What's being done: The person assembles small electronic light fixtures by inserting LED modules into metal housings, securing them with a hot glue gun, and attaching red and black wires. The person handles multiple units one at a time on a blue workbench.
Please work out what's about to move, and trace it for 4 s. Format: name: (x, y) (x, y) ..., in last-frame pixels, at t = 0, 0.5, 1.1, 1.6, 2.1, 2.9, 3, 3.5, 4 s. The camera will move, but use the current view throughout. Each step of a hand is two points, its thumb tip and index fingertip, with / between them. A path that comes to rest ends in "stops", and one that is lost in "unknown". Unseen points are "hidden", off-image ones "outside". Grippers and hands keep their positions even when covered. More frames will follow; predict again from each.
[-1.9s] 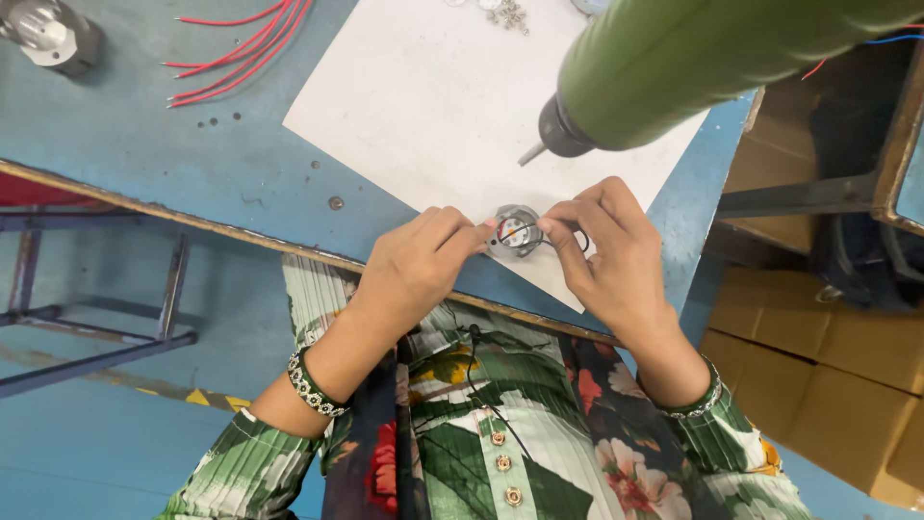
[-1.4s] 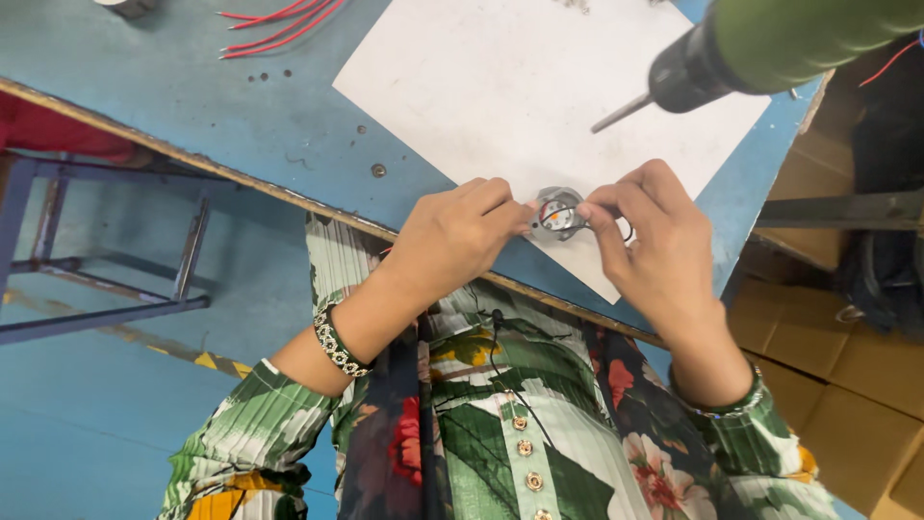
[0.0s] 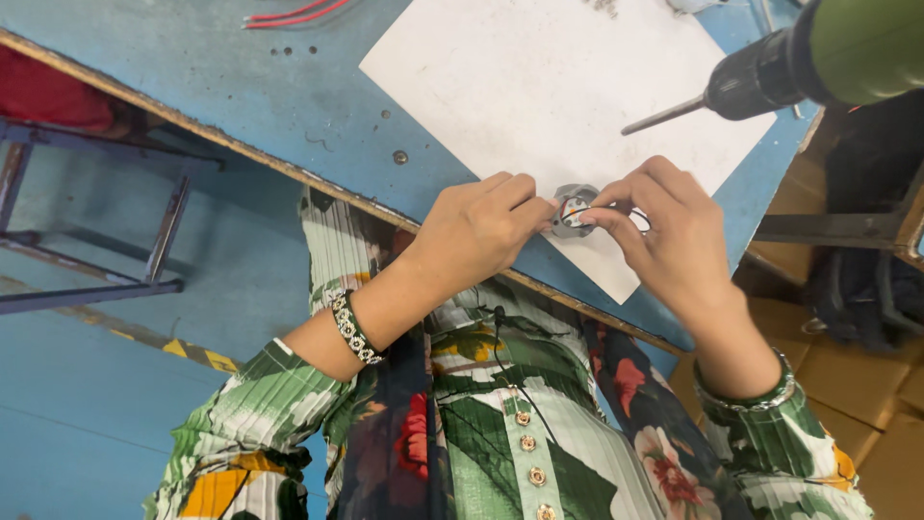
left hand: (542, 218)/(548, 208) (546, 211)/(544, 208) (544, 217)/(541, 210) (561, 252)/(571, 175) (564, 231)/(568, 190) (566, 236)/(556, 194) (568, 235)/(560, 187) (578, 245)/(571, 187) (546, 238)/(540, 186)
right hand: (588, 213)/(604, 204) (590, 220)/(592, 198) (594, 203)/(590, 195) (603, 199)/(607, 187) (601, 219)/(612, 210) (600, 206)/(605, 199) (597, 208)/(601, 202) (583, 212)/(581, 216) (580, 189)/(580, 176)

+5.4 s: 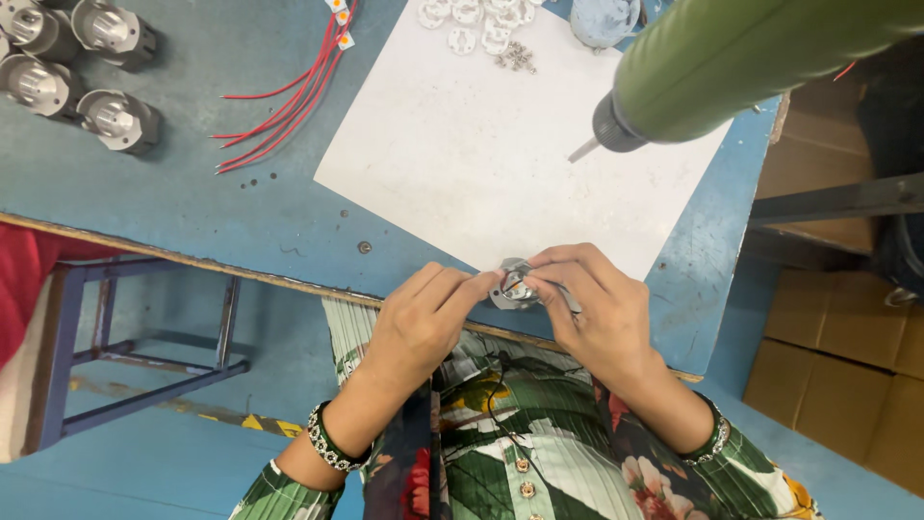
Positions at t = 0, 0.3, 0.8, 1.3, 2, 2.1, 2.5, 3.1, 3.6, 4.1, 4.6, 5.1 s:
left hand: (473, 298)/(493, 270) (492, 299)/(500, 282) (505, 304)/(502, 292) (497, 298)/(498, 287) (497, 299)/(498, 285) (497, 299)/(498, 288) (500, 299)/(497, 287) (501, 300)/(495, 288) (499, 298)/(492, 292) (500, 297)/(494, 286) (498, 301)/(494, 292) (494, 302)/(493, 290)
right hand: (534, 278)/(536, 272) (540, 271)/(540, 266) (544, 266)/(540, 261) (547, 255)/(540, 254) (539, 258)/(537, 255) (539, 258)/(536, 255) (541, 263)/(549, 263) (539, 273)/(540, 263) (532, 272)/(529, 260) (537, 268)/(530, 261) (553, 282)/(548, 274) (528, 287)/(526, 282)

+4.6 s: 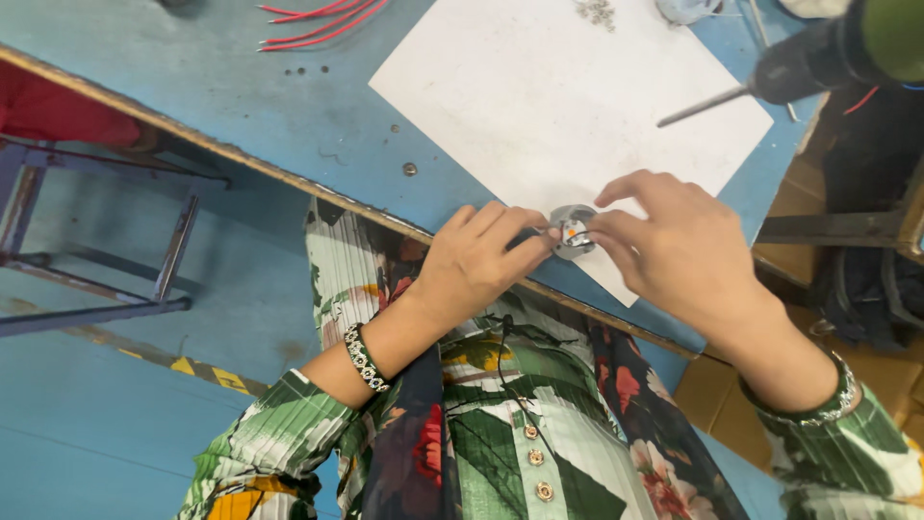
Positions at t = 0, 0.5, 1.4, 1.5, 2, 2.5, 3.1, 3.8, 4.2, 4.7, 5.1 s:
round metal housing with wired LED module: (573, 231) (568, 233) (565, 228) (565, 228) (533, 194) (504, 203) (502, 205) (502, 211) (504, 214) stops
left hand: (544, 250)/(547, 238) (540, 250)/(546, 236) (538, 250)/(539, 235) (538, 249)/(539, 233) (501, 203)/(512, 173) (485, 192)/(491, 176) (498, 178)/(481, 174) (492, 196)/(499, 182) (536, 174)/(521, 160) (496, 118)/(510, 116) (471, 214)/(481, 207)
right hand: (604, 240)/(601, 231) (578, 240)/(577, 235) (603, 236)/(566, 225) (604, 239)/(570, 226) (635, 226)/(633, 214) (511, 251)/(519, 151) (476, 228)/(510, 162) (498, 241)/(521, 183) (498, 243)/(523, 184) (500, 244)/(520, 181) (500, 251)/(516, 186)

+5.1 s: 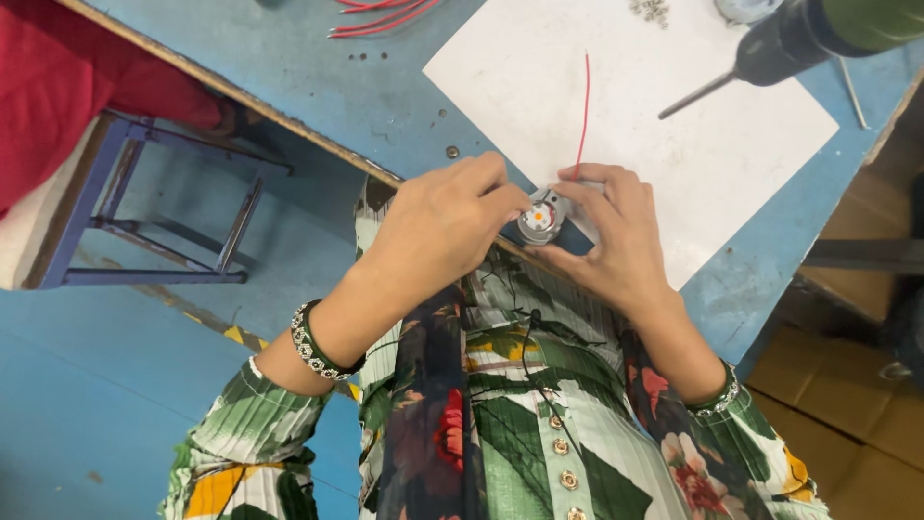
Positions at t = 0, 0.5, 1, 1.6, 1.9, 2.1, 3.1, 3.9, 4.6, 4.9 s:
round metal housing with wired LED module: (541, 217) (539, 215) (539, 215) (541, 214) (542, 214) (543, 216) (539, 234) (561, 209) (564, 211) (557, 214)
left hand: (509, 208)/(519, 202) (498, 222)/(509, 212) (498, 219)/(506, 211) (500, 220)/(507, 210) (510, 225)/(508, 216) (525, 232)/(509, 220) (513, 231)/(502, 222) (533, 223)/(533, 216) (544, 210)/(543, 211) (543, 209)/(540, 220)
right hand: (534, 250)/(555, 186) (535, 248)/(556, 185) (533, 249)/(555, 188) (535, 249)/(557, 188) (535, 246)/(556, 186) (532, 244)/(558, 186) (552, 250)/(566, 218) (552, 244)/(585, 185) (550, 247)/(591, 185) (544, 249)/(588, 185)

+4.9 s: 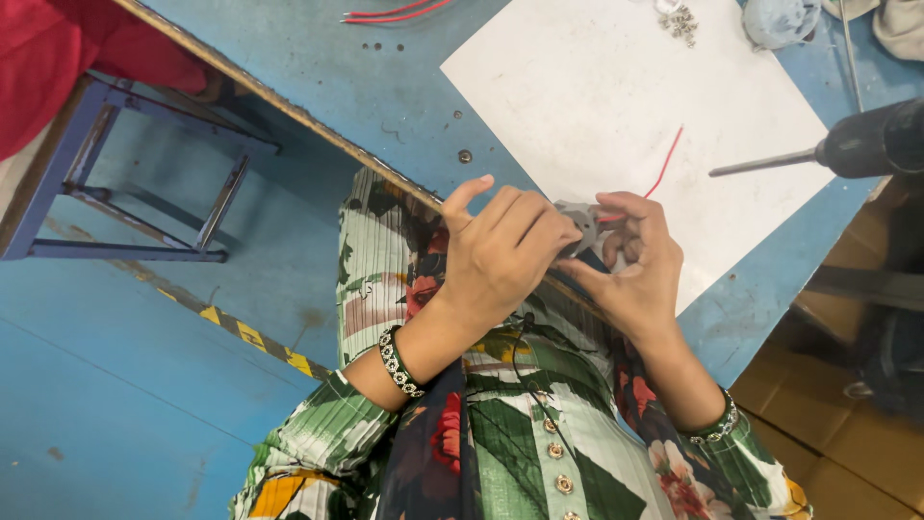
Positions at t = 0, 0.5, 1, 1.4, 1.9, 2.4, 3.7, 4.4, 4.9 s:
round metal housing with wired LED module: (576, 228) (573, 223) (560, 226) (561, 233) (577, 257) (593, 253) (592, 255) (589, 261) (591, 270)
left hand: (566, 225)/(564, 237) (556, 229)/(548, 221) (563, 227)/(552, 215) (583, 265)/(564, 180) (589, 284)/(595, 230) (600, 244)/(593, 236) (604, 234)/(595, 222) (603, 247)/(599, 237) (610, 286)/(603, 251)
right hand: (556, 260)/(606, 199) (558, 257)/(601, 199) (558, 254)/(578, 203) (605, 205)/(596, 206) (624, 232)/(617, 238) (636, 224)/(630, 227) (666, 241)/(663, 251) (618, 261)/(612, 251) (624, 271)/(622, 268)

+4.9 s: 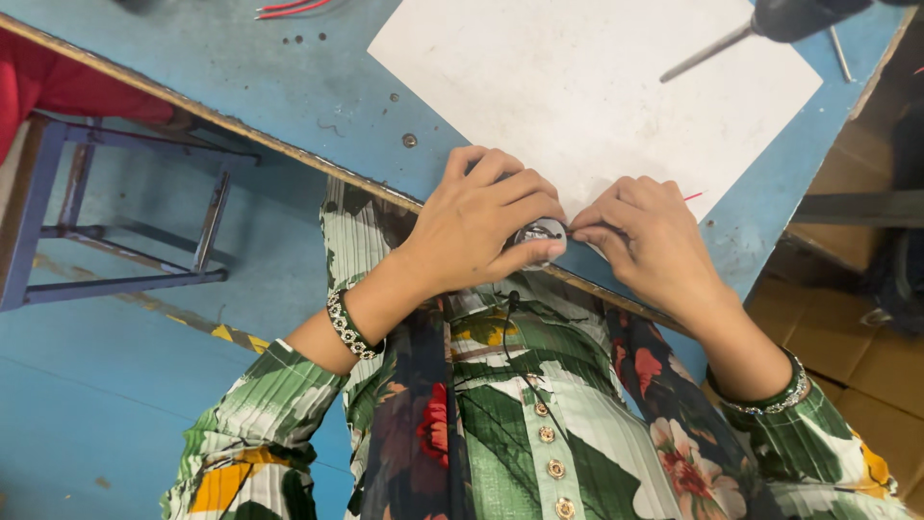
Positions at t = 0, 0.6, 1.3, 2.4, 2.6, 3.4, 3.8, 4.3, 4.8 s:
round metal housing with wired LED module: (540, 240) (541, 254) (522, 372) (519, 351) (515, 347) (522, 304) (525, 300) (542, 286) (548, 293)
left hand: (560, 253)/(550, 219) (564, 284)/(574, 234) (542, 410)/(548, 349) (542, 379)/(539, 323) (539, 372)/(540, 316) (506, 305)/(513, 286) (520, 305)/(527, 259) (554, 308)/(542, 253) (547, 304)/(552, 260)
right hand: (584, 236)/(582, 233) (586, 243)/(582, 240) (576, 381)/(575, 376) (566, 355)/(558, 315) (560, 335)/(554, 322) (560, 287)/(546, 277) (559, 268)/(554, 270) (558, 290)/(546, 248) (549, 286)/(544, 257)

